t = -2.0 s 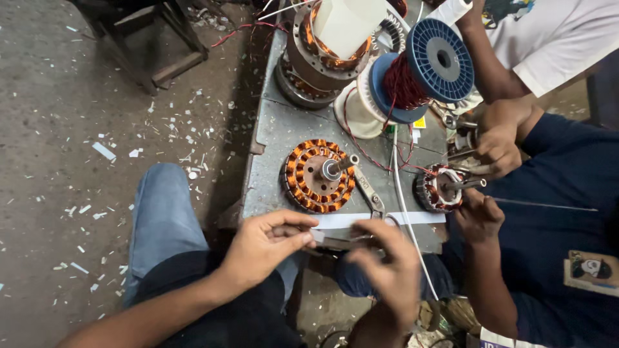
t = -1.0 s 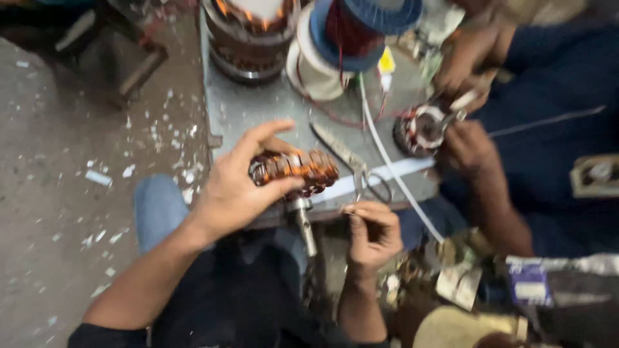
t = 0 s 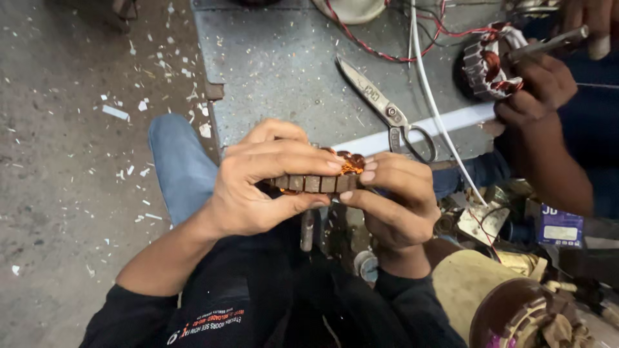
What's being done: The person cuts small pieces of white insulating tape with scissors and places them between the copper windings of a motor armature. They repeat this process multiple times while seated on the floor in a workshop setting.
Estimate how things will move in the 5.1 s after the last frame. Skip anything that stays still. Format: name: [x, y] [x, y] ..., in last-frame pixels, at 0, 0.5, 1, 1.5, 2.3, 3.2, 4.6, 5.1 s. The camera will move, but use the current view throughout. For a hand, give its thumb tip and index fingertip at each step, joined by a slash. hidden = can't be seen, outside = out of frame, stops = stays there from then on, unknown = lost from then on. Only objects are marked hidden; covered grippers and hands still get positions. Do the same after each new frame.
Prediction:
copper-wound motor armature with shaft: [311, 180] [308, 167] [310, 165] [312, 165] [316, 166] [319, 166] [312, 175] [318, 164]
small white insulation piece: [353, 198] [360, 205] [339, 185] [337, 183] [338, 187] [341, 182] [325, 181] [315, 166]
left hand: [326, 203]/[330, 167] [320, 193]/[321, 152] [320, 191]/[319, 151] [321, 189]/[321, 151] [324, 192]/[329, 154] [327, 194]/[334, 156] [323, 205]/[314, 164] [312, 183]/[309, 171]
right hand: [341, 194]/[347, 192] [361, 195]/[376, 197] [333, 196]/[343, 193] [335, 191]/[338, 188] [344, 196]/[333, 189] [352, 199]/[335, 185] [318, 189]/[337, 156] [341, 167]/[356, 170]

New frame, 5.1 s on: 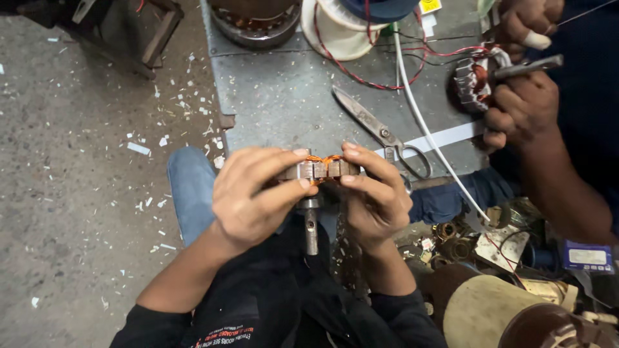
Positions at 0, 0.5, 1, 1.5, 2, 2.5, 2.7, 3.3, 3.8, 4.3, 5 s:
copper-wound motor armature with shaft: [314, 170] [311, 173] [311, 163] [296, 125] stops
large metal scissors: [385, 134] [385, 134] [385, 134] [380, 153] [407, 172] [370, 245] [328, 248] [323, 234] [326, 234] [314, 235] [317, 238]
long white insulating strip: [426, 143] [426, 143] [426, 143] [426, 143] [426, 143] [388, 163] [395, 162] [377, 165] [371, 179] stops
small white insulation piece: [311, 172] [294, 174] hidden hidden hidden hidden hidden hidden hidden hidden hidden
small white insulation piece: hidden hidden hidden hidden hidden hidden hidden hidden [307, 193] [295, 193] [295, 198]
left hand: [309, 188]/[305, 176] [297, 184]/[311, 177] [294, 149]/[300, 138] [262, 154]/[254, 148] [302, 212]/[310, 192] [308, 189]/[306, 172] [311, 193]/[314, 172] [308, 197]/[306, 173] [305, 200]/[309, 186] [294, 197]/[295, 169] [294, 203]/[294, 171]
right hand: [337, 173]/[350, 175] [328, 176]/[335, 176] [337, 170]/[334, 150] [401, 202]/[398, 172] [415, 211]/[430, 176] [377, 249]/[361, 239] [317, 280]/[331, 234] [312, 270]/[328, 222] [315, 262]/[321, 234] [305, 271]/[326, 219] [313, 249]/[314, 249]

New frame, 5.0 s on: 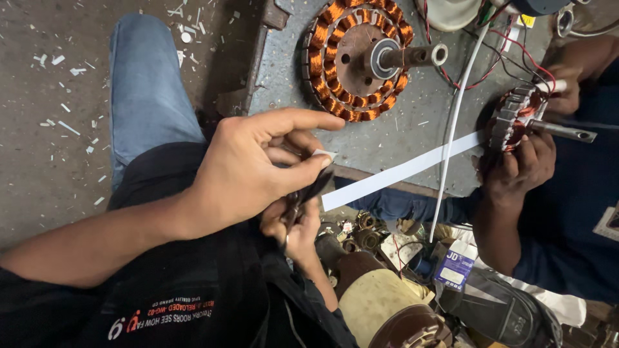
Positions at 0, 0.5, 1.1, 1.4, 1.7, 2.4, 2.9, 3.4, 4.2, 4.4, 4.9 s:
copper-wound motor armature with shaft: [360, 59] [360, 59] [360, 59] [360, 59] [360, 59] [360, 59] [350, 97] [381, 179] stops
large metal scissors: [299, 197] [289, 199] [434, 189] [443, 164] [441, 143] [446, 149] stops
small white insulation piece: hidden hidden hidden hidden hidden hidden hidden [364, 181] [368, 194] [368, 197] [370, 192]
small white insulation piece: [325, 156] [326, 151] [322, 156] [324, 155] [339, 168] hidden hidden [415, 239] [396, 217] [387, 216] [389, 213]
left hand: [322, 162]/[337, 122] [326, 161]/[333, 119] [313, 158]/[320, 138] [312, 158]/[324, 144] [323, 174]/[339, 156] [347, 130]/[357, 106] [369, 59]/outside [371, 219]/[409, 163] [376, 225]/[411, 177] [367, 220]/[409, 185] [372, 213]/[408, 186]
right hand: [279, 203]/[276, 201] [257, 239]/[281, 180] [404, 181]/[451, 167] [401, 188]/[459, 160] [424, 184]/[458, 138] [358, 161]/[372, 155] [354, 167]/[362, 163] [409, 236]/[435, 251] [384, 217]/[400, 225] [376, 225]/[388, 228] [372, 222]/[390, 220]

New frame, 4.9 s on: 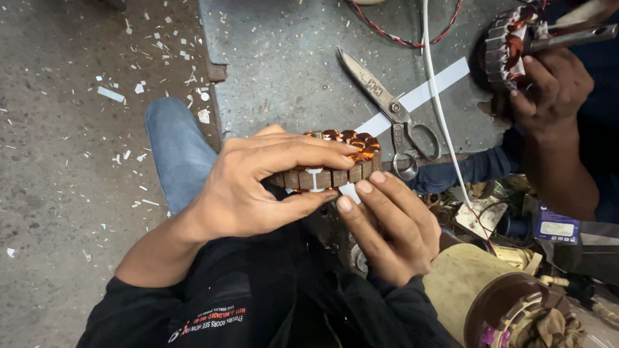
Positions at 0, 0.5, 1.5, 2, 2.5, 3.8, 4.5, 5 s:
copper-wound motor armature with shaft: [323, 166] [328, 166] [323, 181] [325, 183] [326, 180] [306, 145] [299, 145] [275, 130]
large metal scissors: [396, 108] [396, 108] [396, 108] [396, 108] [396, 108] [396, 108] [402, 157] [424, 149]
long white insulating strip: [404, 104] [404, 104] [404, 104] [404, 104] [404, 104] [404, 104] [404, 104] [384, 158]
small white insulation piece: [314, 180] [318, 187] [314, 202] [310, 212] [308, 209] [287, 143] hidden hidden
small white insulation piece: [349, 192] [351, 192] [344, 203] [340, 208] [339, 203] [304, 141] hidden hidden
left hand: [328, 198]/[342, 163] [328, 202]/[344, 161] [330, 228]/[340, 175] [338, 226]/[336, 186] [337, 225]/[336, 186] [298, 156]/[309, 147] [269, 117]/[262, 92] [280, 226]/[295, 225]
right hand: [344, 206]/[342, 199] [354, 204]/[343, 193] [342, 207]/[361, 167] [332, 221]/[351, 177] [333, 209]/[352, 169] [336, 153]/[336, 147] [423, 212]/[418, 181] [428, 202]/[446, 164]

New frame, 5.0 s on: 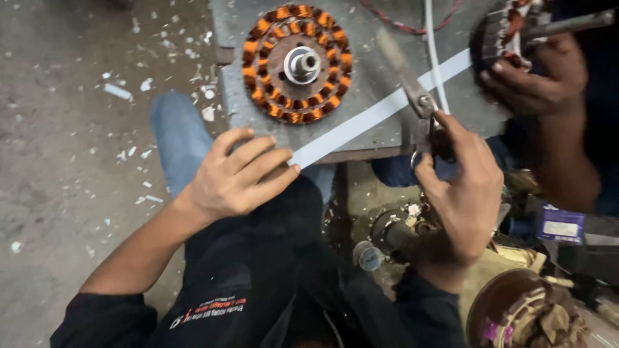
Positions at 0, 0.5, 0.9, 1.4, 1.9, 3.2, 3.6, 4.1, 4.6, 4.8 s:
copper-wound motor armature with shaft: [297, 65] [297, 65] [297, 65] [297, 65] [297, 65] [297, 65] [297, 65] [277, 59] [278, 101] [288, 123]
large metal scissors: [424, 102] [401, 187] [315, 196] [313, 187] [317, 187] [379, 93] [369, 78] stops
long white insulating strip: [385, 108] [367, 89] [383, 99] [370, 115] [369, 93] stops
small white insulation piece: hidden hidden hidden hidden hidden hidden hidden hidden [246, 108] [247, 134]
small white insulation piece: hidden hidden hidden hidden hidden hidden hidden hidden [276, 97] [276, 129]
small white insulation piece: hidden hidden hidden hidden [276, 137] [280, 142] [299, 150] [307, 148] [318, 144] [323, 142]
left hand: [281, 168]/[295, 165] [291, 163]/[289, 145] [292, 144]/[295, 123] [285, 145]/[282, 116] [277, 144]/[278, 110] [272, 140]/[280, 129] [290, 155]/[296, 147] [258, 12]/outside [272, 124]/[271, 63] [273, 144]/[282, 102]
right hand: [425, 154]/[444, 110] [373, 207]/[394, 179] [307, 255]/[306, 187] [293, 221]/[307, 173] [291, 224]/[312, 171] [372, 137]/[388, 85] [305, 159]/[306, 149] [279, 98]/[280, 87] [351, 138]/[369, 137] [324, 148]/[330, 148]

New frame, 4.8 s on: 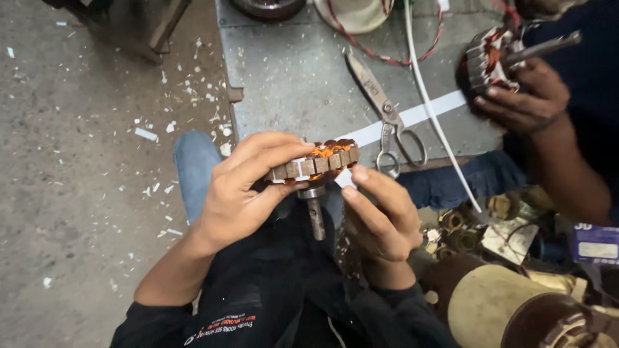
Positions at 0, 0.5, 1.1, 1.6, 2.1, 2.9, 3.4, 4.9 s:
copper-wound motor armature with shaft: [311, 164] [316, 169] [310, 166] [308, 161] [313, 159] [311, 160] [307, 178] [414, 253]
small white insulation piece: [300, 169] [301, 182] [299, 181] [297, 178] [304, 180] [302, 189] [295, 195] hidden
small white insulation piece: [344, 179] [337, 190] [330, 189] [326, 184] [330, 178] [327, 182] [323, 191] hidden
left hand: [298, 183]/[304, 146] [314, 201]/[319, 156] [314, 192]/[316, 163] [314, 188]/[313, 152] [320, 191]/[318, 154] [320, 196]/[317, 163] [313, 211]/[311, 168] outside
right hand: [346, 184]/[352, 185] [335, 195]/[342, 192] [329, 198]/[327, 194] [333, 201]/[323, 188] [332, 201]/[322, 182] [337, 202]/[326, 185] [322, 206]/[339, 164] [486, 122]/[480, 120]

